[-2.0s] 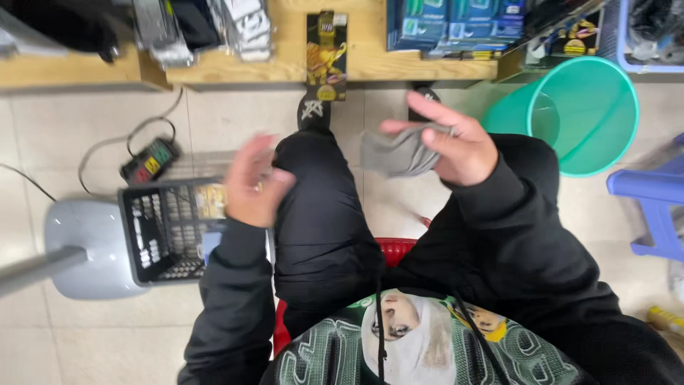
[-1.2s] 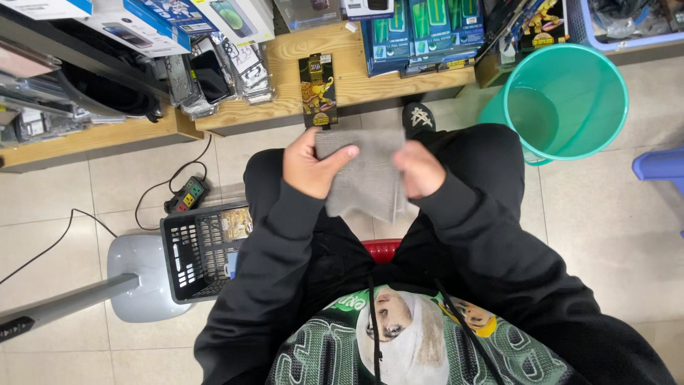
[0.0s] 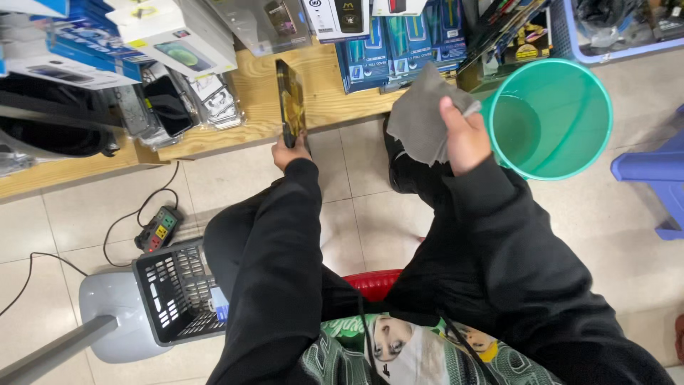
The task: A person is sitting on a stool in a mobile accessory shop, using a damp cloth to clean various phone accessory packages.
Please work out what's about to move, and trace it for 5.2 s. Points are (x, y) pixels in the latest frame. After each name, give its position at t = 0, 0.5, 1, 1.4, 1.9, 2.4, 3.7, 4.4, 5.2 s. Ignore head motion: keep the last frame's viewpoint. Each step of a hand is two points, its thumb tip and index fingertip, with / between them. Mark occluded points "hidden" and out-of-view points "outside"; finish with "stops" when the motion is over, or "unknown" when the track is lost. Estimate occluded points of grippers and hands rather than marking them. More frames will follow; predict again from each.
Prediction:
grey cleaning cloth: (425, 118) (399, 147) (371, 181) (315, 253) (336, 186) (309, 245) (334, 181) (305, 251) (393, 157)
black and gold screen protector packs: (291, 104) (337, 121) (319, 195) (292, 189) (347, 232) (276, 183) (351, 228) (281, 177) (349, 215)
left hand: (301, 134)/(293, 134) (345, 160)/(328, 151) (281, 183)/(324, 168) (252, 185)/(295, 153) (301, 181)/(347, 174) (227, 172)/(283, 141) (321, 187)/(358, 179) (269, 168)/(314, 160) (315, 193)/(365, 198)
right hand: (428, 90)/(441, 96) (401, 124)/(415, 129) (362, 209)/(357, 191) (308, 317)/(286, 275) (317, 236)/(309, 180) (298, 290)/(276, 265) (340, 223)/(321, 172) (304, 303)/(274, 272) (412, 147)/(397, 141)

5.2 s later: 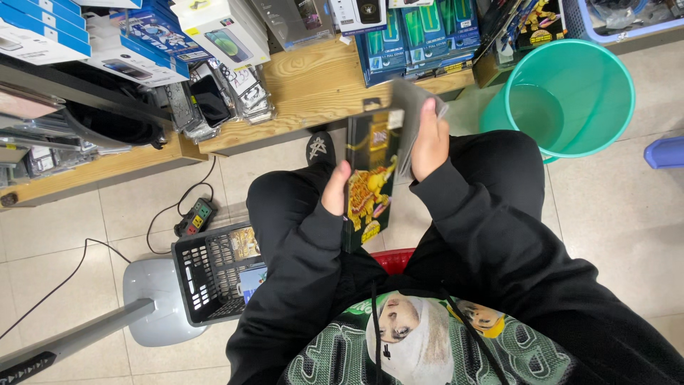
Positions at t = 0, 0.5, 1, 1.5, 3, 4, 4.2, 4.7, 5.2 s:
grey cleaning cloth: (413, 123) (366, 129) (330, 208) (335, 199) (400, 161) (403, 134) (405, 157) (410, 179) (413, 181)
black and gold screen protector packs: (372, 176) (366, 193) (307, 140) (325, 138) (362, 181) (371, 172) (366, 170) (367, 162) (372, 165)
left hand: (341, 157)/(387, 163) (335, 153)/(377, 150) (258, 132)/(321, 105) (291, 146)/(329, 115) (373, 219)/(369, 154) (382, 217)/(371, 152) (381, 206)/(370, 145) (380, 205)/(370, 145) (381, 215)/(376, 150)
right hand: (429, 107)/(416, 110) (357, 164)/(354, 115) (326, 263)/(300, 230) (327, 232)/(306, 199) (430, 189)/(386, 156) (416, 147)/(389, 123) (419, 173)/(393, 147) (427, 190)/(391, 171) (429, 196)/(399, 178)

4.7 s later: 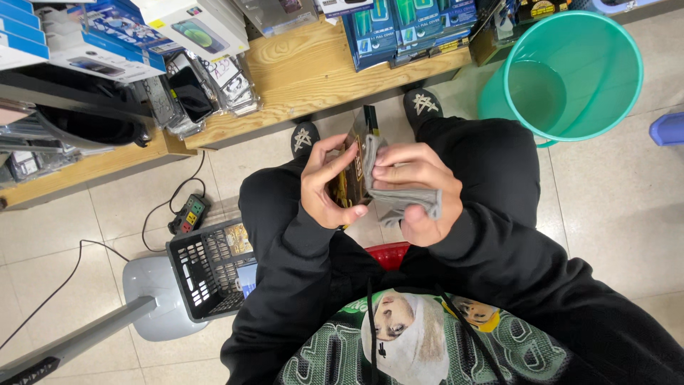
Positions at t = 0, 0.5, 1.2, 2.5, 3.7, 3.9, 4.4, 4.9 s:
grey cleaning cloth: (398, 192) (400, 196) (405, 119) (397, 157) (406, 186) (442, 219) (432, 279) (424, 344)
black and gold screen protector packs: (354, 166) (359, 170) (364, 173) (323, 141) (328, 152) (326, 172) (381, 300) (375, 284)
left hand: (369, 211)/(357, 147) (371, 223)/(363, 153) (372, 227)/(363, 158) (361, 171)/(316, 132) (369, 182)/(323, 143) (363, 205)/(310, 159) (393, 347)/(380, 253) (391, 346)/(373, 251)
right hand: (415, 208)/(377, 182) (418, 214)/(385, 191) (434, 114)/(392, 106) (396, 172)/(374, 141) (399, 204)/(383, 158) (451, 225)/(419, 182) (446, 301)/(405, 257) (429, 376)/(397, 315)

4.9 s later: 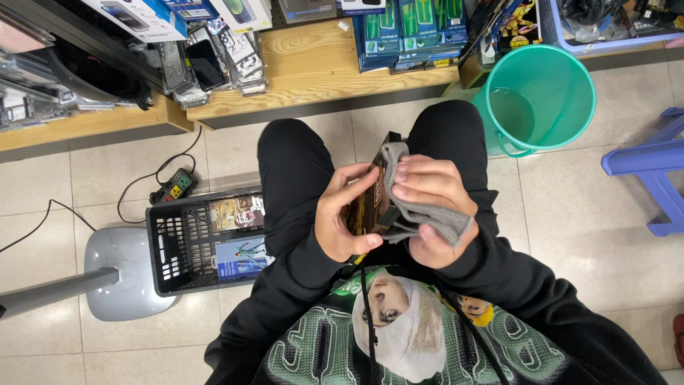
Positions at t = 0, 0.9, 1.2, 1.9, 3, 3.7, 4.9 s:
grey cleaning cloth: (419, 209) (412, 180) (401, 178) (414, 232) (384, 172) (349, 152) (348, 139)
black and gold screen protector packs: (374, 192) (365, 196) (366, 212) (365, 196) (358, 208) (356, 217) (352, 195)
left hand: (383, 245)/(374, 167) (365, 232)/(363, 164) (364, 252)/(371, 179) (380, 251)/(369, 174) (365, 233)/(357, 163) (336, 178)/(364, 166) (316, 170)/(352, 155)
right hand: (422, 229)/(397, 191) (438, 204)/(395, 174) (424, 195)/(386, 174) (416, 254)/(394, 225) (423, 215)/(371, 163) (337, 206)/(331, 130) (336, 178)/(323, 119)

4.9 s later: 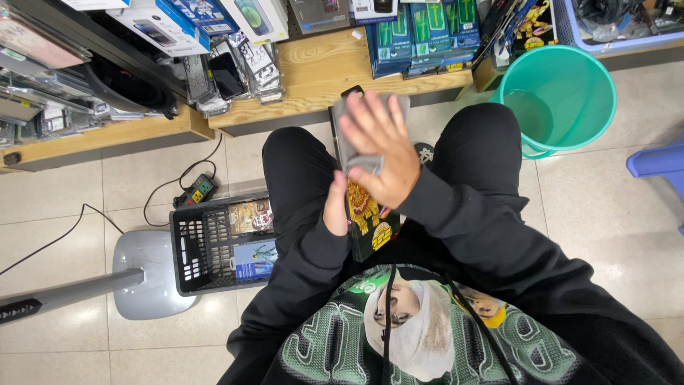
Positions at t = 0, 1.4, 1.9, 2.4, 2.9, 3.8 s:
grey cleaning cloth: (361, 137) (405, 170) (356, 137) (344, 166) (349, 195) (357, 135)
black and gold screen protector packs: (366, 195) (309, 142) (363, 173) (348, 125) (326, 135) (360, 186)
left hand: (331, 170)/(366, 155) (269, 135)/(315, 114) (332, 155)/(362, 136) (314, 135)/(353, 124) (281, 130)/(339, 114) (330, 164)/(353, 144)
right hand: (350, 175)/(337, 118) (438, 160)/(437, 149) (340, 194)/(323, 138) (336, 213)/(315, 166) (337, 245)/(313, 209) (341, 187)/(329, 134)

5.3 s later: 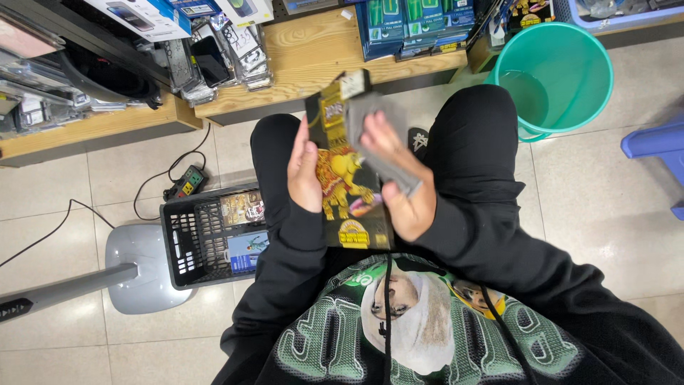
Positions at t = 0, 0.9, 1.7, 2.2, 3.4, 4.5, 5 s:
grey cleaning cloth: (379, 139) (384, 102) (422, 138) (380, 165) (362, 143) (361, 122) (353, 155)
black and gold screen protector packs: (346, 166) (357, 176) (327, 141) (310, 128) (355, 154) (364, 185) (359, 195)
left hand: (307, 144)/(302, 117) (322, 150)/(317, 122) (288, 139)/(266, 109) (262, 130)/(239, 102) (318, 163)/(339, 144) (354, 164)/(345, 124) (339, 145)/(323, 115)
right hand: (389, 188)/(362, 136) (395, 133)/(375, 86) (450, 102)/(413, 91) (377, 189)/(370, 144) (340, 215)/(317, 162) (366, 185)/(344, 119) (366, 196)/(335, 161)

